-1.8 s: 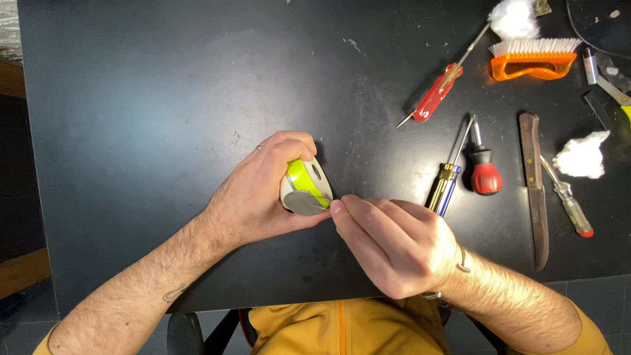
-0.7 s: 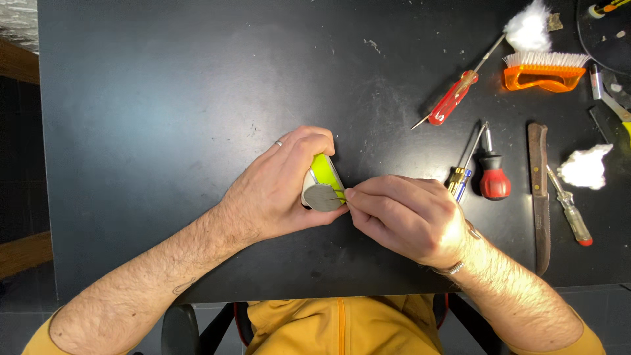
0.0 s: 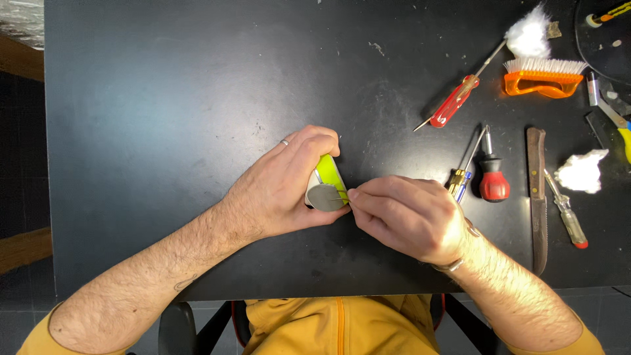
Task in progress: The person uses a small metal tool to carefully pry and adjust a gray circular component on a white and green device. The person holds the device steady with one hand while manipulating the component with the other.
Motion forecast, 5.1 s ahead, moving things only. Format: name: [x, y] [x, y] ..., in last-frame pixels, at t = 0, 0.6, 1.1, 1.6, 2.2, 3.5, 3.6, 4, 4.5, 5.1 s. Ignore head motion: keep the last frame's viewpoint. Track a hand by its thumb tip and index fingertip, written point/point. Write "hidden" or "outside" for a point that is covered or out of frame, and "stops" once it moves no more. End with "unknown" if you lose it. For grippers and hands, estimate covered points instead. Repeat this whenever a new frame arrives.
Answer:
small metal tweezers: [346, 197] [345, 196] [346, 194] [349, 183] [353, 178] [349, 188] [355, 184] [354, 194] [347, 199] [348, 196]
left hand: [348, 206]/[335, 154] [345, 207]/[335, 156] [345, 210]/[335, 157] [344, 215]/[328, 137] [347, 216]/[338, 134] [346, 207]/[330, 150] [345, 206]/[327, 152] [346, 204]/[322, 143] [346, 203]/[322, 148] [347, 202]/[323, 149]
right hand: [354, 199]/[358, 196] [354, 195]/[355, 194] [354, 192]/[358, 193] [351, 187]/[350, 178] [356, 185]/[352, 176] [360, 190]/[364, 189] [363, 186]/[367, 187] [371, 206]/[371, 202] [370, 217]/[357, 203] [371, 216]/[358, 200]

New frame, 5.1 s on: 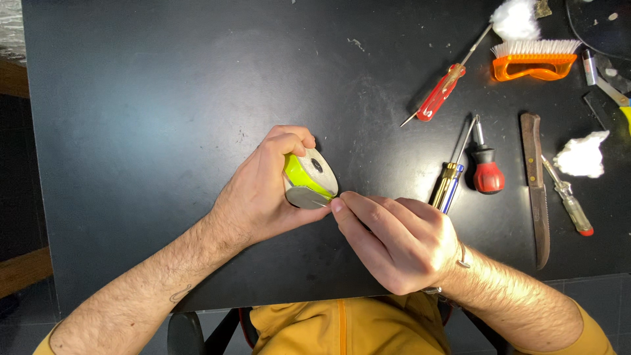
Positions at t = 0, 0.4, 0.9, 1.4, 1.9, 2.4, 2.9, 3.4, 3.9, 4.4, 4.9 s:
right hand: [353, 221]/[341, 205] [354, 220]/[342, 204] [350, 216]/[342, 202] [345, 205]/[347, 204] [349, 217]/[349, 206] [353, 213]/[349, 202] [352, 213]/[347, 199] [357, 217]/[347, 198] [358, 225]/[345, 200] [355, 210]/[348, 197] [354, 210]/[349, 197]

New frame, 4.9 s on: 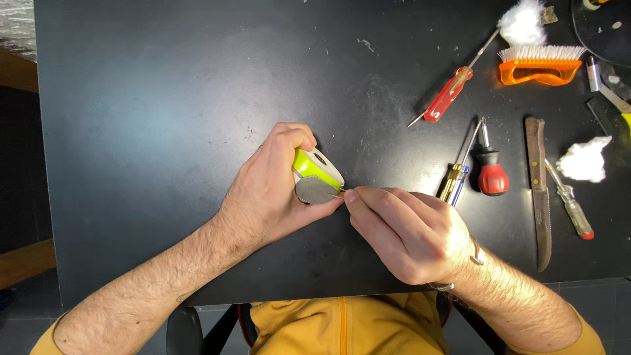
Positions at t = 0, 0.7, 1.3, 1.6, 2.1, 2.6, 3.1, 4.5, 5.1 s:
left hand: [344, 197]/[309, 147] [342, 197]/[311, 147] [347, 201]/[316, 156] [346, 202]/[316, 153] [342, 201]/[320, 159] [341, 203]/[322, 160] [345, 206]/[322, 162] [343, 201]/[314, 150] [346, 199]/[314, 152]
right hand: [360, 208]/[355, 195] [361, 212]/[352, 195] [355, 196]/[357, 197] [354, 196]/[355, 195] [353, 207]/[356, 201] [351, 208]/[353, 204] [351, 200]/[354, 205] [359, 203]/[363, 198] [360, 211]/[353, 199]

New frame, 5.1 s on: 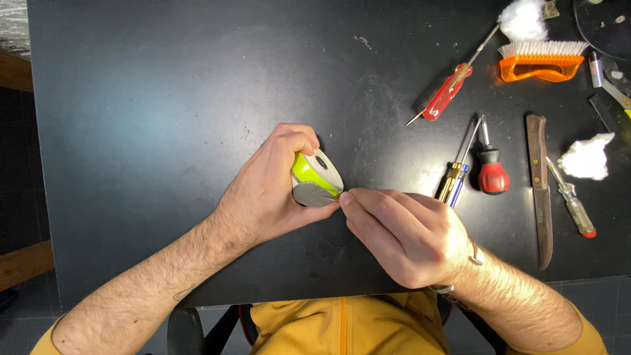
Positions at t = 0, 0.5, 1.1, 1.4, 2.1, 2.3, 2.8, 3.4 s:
left hand: [343, 200]/[311, 153] [342, 198]/[306, 149] [342, 196]/[313, 157] [344, 202]/[314, 160] [342, 205]/[317, 163] [342, 205]/[319, 161] [342, 205]/[319, 163] [344, 207]/[316, 152]
right hand: [357, 212]/[350, 200] [355, 222]/[347, 199] [351, 200]/[351, 199] [355, 193]/[356, 198] [350, 200]/[352, 201] [349, 210]/[349, 202] [347, 204]/[350, 204] [353, 198]/[352, 193]

